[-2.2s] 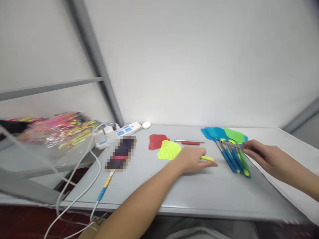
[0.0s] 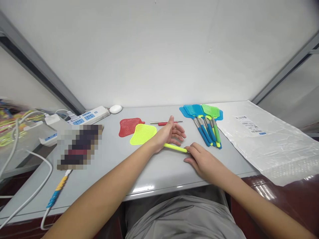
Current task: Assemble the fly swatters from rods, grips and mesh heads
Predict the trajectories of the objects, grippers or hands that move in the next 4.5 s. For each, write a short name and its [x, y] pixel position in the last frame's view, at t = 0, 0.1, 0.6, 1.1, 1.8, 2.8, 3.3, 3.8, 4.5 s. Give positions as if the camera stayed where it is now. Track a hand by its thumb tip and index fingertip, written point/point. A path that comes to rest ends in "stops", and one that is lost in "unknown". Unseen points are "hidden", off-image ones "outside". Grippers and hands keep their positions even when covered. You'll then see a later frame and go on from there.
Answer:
neon yellow handle grip: [175, 147] [176, 148] [175, 149] [179, 150] [138, 159] [126, 168] [154, 163] [172, 166] hidden
telescopic metal rod: [193, 153] [191, 152] [191, 151] [193, 152] [154, 143] [142, 147] [165, 150] [186, 157] [188, 159]
neon yellow mesh head: [143, 134] [143, 134] [143, 134] [143, 134] [143, 134] [168, 150] [206, 142] [218, 142] [220, 140]
left hand: [172, 115]/[183, 132] [174, 116]/[182, 133] [186, 138]/[185, 143] [178, 117]/[186, 136] [147, 158]/[148, 164] [138, 160]/[140, 165] [159, 162]/[163, 154] [177, 170]/[183, 158] [178, 171]/[185, 160]
right hand: [188, 156]/[184, 153] [192, 155]/[185, 152] [192, 154]/[194, 156] [192, 154]/[196, 158] [159, 147]/[159, 123] [168, 158]/[172, 147] [211, 145]/[203, 144] [222, 146]/[217, 149] [220, 145]/[214, 152]

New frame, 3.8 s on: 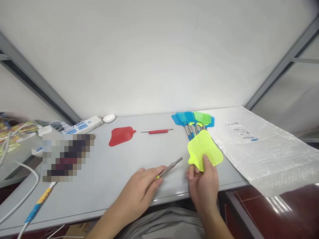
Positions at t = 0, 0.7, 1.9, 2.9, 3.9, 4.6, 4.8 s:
neon yellow handle grip: [156, 178] hidden hidden [151, 172] hidden [69, 162] [72, 164]
telescopic metal rod: [170, 167] [173, 170] [167, 160] [174, 170] [180, 160] [181, 160] [184, 160]
neon yellow mesh head: [205, 151] [206, 149] [196, 143] [221, 166] [283, 164] [309, 162] [312, 160]
left hand: [160, 181]/[168, 168] [162, 183]/[170, 170] [159, 167]/[162, 158] [160, 169]/[159, 169] [126, 158]/[128, 159] [113, 158]/[112, 159] [128, 159]/[125, 160]
right hand: [206, 156]/[202, 159] [203, 154]/[199, 162] [186, 150]/[188, 167] [189, 162]/[186, 166] [244, 156]/[234, 160] [266, 154]/[256, 159] [252, 153]/[243, 159]

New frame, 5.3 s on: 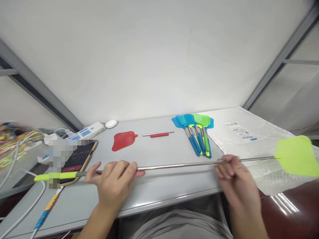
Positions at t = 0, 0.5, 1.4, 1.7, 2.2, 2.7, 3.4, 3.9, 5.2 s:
neon yellow handle grip: [56, 176] [64, 178] [112, 172] [114, 173] [117, 168] [112, 165] [140, 172] [134, 176] [107, 171]
telescopic metal rod: [179, 165] [193, 165] [214, 167] [212, 171] [208, 167] [212, 165] [225, 169] [211, 168] [186, 164]
neon yellow mesh head: [298, 156] [299, 158] hidden hidden hidden hidden hidden hidden [279, 158]
left hand: [140, 166]/[134, 169] [145, 168]/[139, 169] [147, 169]/[144, 169] [145, 168]/[140, 170] [138, 166]/[140, 163] [133, 164]/[136, 162] [137, 172]/[141, 166] [109, 172]/[127, 173] [95, 159]/[91, 170]
right hand: [234, 156]/[226, 159] [234, 156]/[227, 158] [246, 158]/[242, 162] [225, 164]/[219, 170] [229, 161]/[226, 162] [221, 161]/[216, 161] [210, 164]/[206, 166] [194, 165]/[193, 165] [225, 160]/[221, 158]

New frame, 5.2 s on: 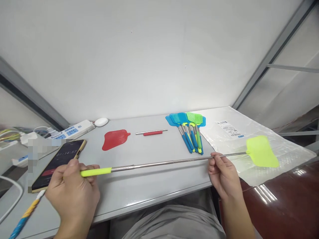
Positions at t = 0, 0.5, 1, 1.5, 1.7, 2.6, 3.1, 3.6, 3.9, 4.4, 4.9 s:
neon yellow handle grip: [96, 172] [98, 169] [131, 170] [140, 175] [135, 170] [132, 173] [132, 170] [143, 169] [172, 156] [188, 138] [193, 143]
telescopic metal rod: [179, 161] [186, 161] [195, 165] [192, 163] [185, 158] [180, 160] [161, 159] [167, 158] [184, 141] [182, 123] [187, 127]
neon yellow mesh head: [262, 152] [265, 156] [255, 162] [245, 151] [234, 146] [234, 150] [194, 149] [201, 143] [206, 116] [179, 110] [184, 117]
left hand: [82, 159]/[78, 172] [80, 158]/[91, 166] [128, 165]/[123, 176] [140, 175]/[131, 184] [136, 172]/[129, 178] [132, 174]/[129, 182] [130, 171]/[128, 176] [141, 170]/[140, 173] [173, 155]/[170, 158] [187, 129]/[184, 136] [195, 129]/[189, 135]
right hand: [215, 156]/[212, 155] [212, 157]/[211, 157] [187, 167]/[187, 166] [180, 164]/[177, 163] [208, 150]/[199, 153] [216, 152]/[219, 152] [185, 152]/[184, 150] [191, 147]/[190, 145] [208, 137]/[208, 132] [204, 150]/[205, 143] [203, 151]/[202, 144]

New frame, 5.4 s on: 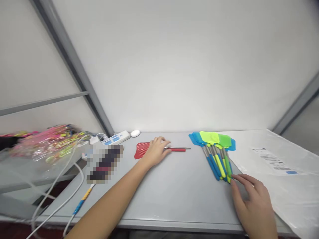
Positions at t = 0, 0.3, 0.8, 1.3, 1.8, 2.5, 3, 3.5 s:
red handle grip: [177, 150] [177, 153] [174, 166] [170, 152] [170, 153] [170, 149] [176, 161] [173, 155]
telescopic metal rod: [176, 148] [176, 148] [180, 151] [189, 140] [189, 152] [188, 147] [189, 157] [189, 156]
left hand: [171, 148]/[172, 144] [176, 155]/[176, 154] [180, 164]/[173, 158] [175, 151]/[171, 154] [176, 153]/[173, 155] [174, 148]/[174, 148] [186, 163]/[178, 161] [165, 136]/[175, 145]
right hand: [230, 185]/[230, 177] [178, 180]/[176, 168] [184, 152]/[184, 151] [201, 143]/[200, 143] [206, 156]/[202, 152] [207, 153]/[199, 146] [200, 162]/[193, 158] [200, 161]/[195, 159]

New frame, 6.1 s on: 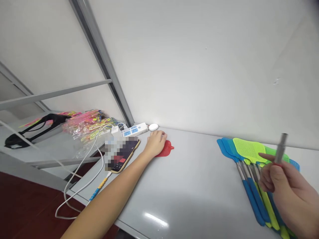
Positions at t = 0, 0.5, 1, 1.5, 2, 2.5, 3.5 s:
red handle grip: hidden [239, 183] [232, 188] [230, 184] [228, 184] [228, 185] [230, 184]
telescopic metal rod: hidden [219, 173] [211, 179] [210, 176] [209, 178] [209, 178] [212, 177]
red mesh head: [163, 148] [168, 162] [179, 163] [181, 166] stops
left hand: [166, 134]/[166, 136] [176, 136]/[171, 148] [183, 141]/[180, 150] [187, 147]/[182, 151] [190, 148]/[183, 153] stops

